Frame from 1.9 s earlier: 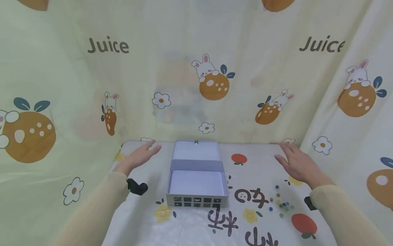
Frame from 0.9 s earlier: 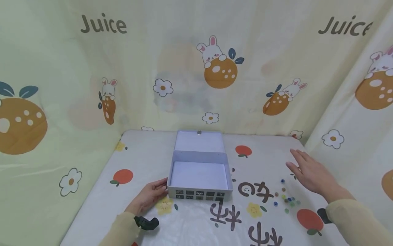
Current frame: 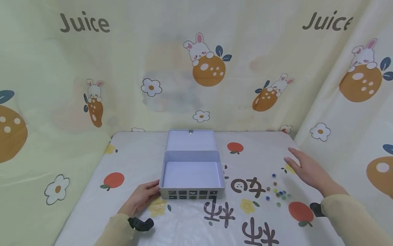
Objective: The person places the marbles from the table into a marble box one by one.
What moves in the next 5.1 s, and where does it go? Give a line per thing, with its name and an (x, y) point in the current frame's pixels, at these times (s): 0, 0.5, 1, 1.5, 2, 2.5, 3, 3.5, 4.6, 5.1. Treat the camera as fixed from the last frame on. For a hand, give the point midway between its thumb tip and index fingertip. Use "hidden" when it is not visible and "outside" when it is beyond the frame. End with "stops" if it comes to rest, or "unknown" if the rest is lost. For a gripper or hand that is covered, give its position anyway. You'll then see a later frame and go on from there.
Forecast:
dark green glass marble: (289, 195) (289, 195) (289, 195) (292, 191) (284, 177) (220, 155) (204, 151) (200, 152) hidden hidden
right hand: (289, 154) (302, 182) (292, 192) (295, 189) (287, 175) (227, 152) (211, 149) (206, 149) (276, 160) (279, 168)

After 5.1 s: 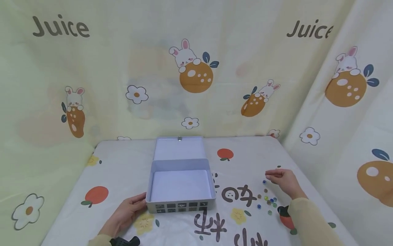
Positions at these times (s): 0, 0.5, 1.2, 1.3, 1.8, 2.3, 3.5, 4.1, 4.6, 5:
blue glass marble: (264, 182) (264, 181) (264, 176) (265, 178) (235, 169) (196, 163) hidden hidden hidden hidden
right hand: (269, 173) (268, 180) (268, 174) (268, 174) (240, 165) (203, 161) (219, 158) (272, 168) (280, 191) (278, 195)

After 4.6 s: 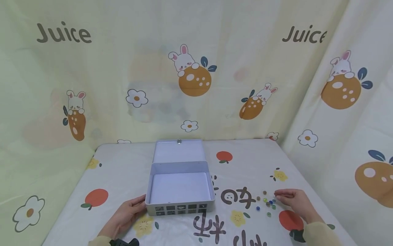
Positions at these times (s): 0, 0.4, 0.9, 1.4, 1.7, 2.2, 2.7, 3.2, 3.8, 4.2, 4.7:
teal glass marble: (274, 201) (273, 201) (273, 200) (270, 186) (253, 178) (199, 169) (193, 169) (188, 193) hidden hidden hidden
right hand: (278, 193) (277, 197) (276, 197) (274, 183) (258, 173) (206, 165) (199, 166) (198, 164) (223, 164) (269, 176) (276, 196)

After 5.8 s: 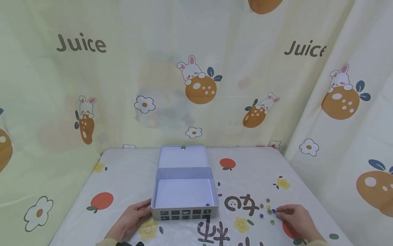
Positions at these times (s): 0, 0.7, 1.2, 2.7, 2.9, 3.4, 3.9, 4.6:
green glass marble: (277, 213) (281, 196) (238, 178) (188, 204) (188, 204) hidden hidden hidden
right hand: (279, 211) (283, 194) (243, 175) (226, 169) (247, 175) (278, 191) (276, 205) (276, 206)

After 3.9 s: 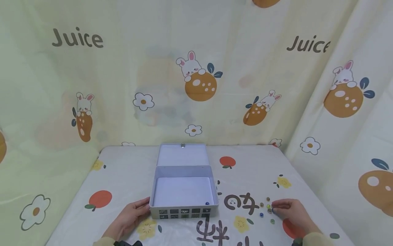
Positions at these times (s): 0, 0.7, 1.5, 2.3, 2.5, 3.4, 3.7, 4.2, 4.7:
dark blue glass marble: (273, 209) (273, 209) (247, 183) (198, 173) (180, 204) (180, 204) (180, 204) hidden hidden
right hand: (276, 204) (276, 205) (251, 178) (205, 169) (204, 169) (259, 179) (279, 188) (272, 189) (272, 196)

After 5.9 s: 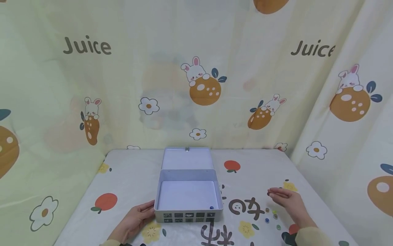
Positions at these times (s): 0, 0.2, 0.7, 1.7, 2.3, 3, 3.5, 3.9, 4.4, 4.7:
brown glass marble: (268, 193) (257, 188) (211, 175) (198, 207) stops
yellow glass marble: (274, 211) (274, 211) (274, 211) (274, 211) (274, 211) (274, 211) (275, 211) (275, 210) (277, 201) (270, 195)
right hand: (273, 190) (261, 184) (218, 171) (229, 173) (283, 194) (278, 204) (277, 206) (277, 206) (281, 198) (274, 190)

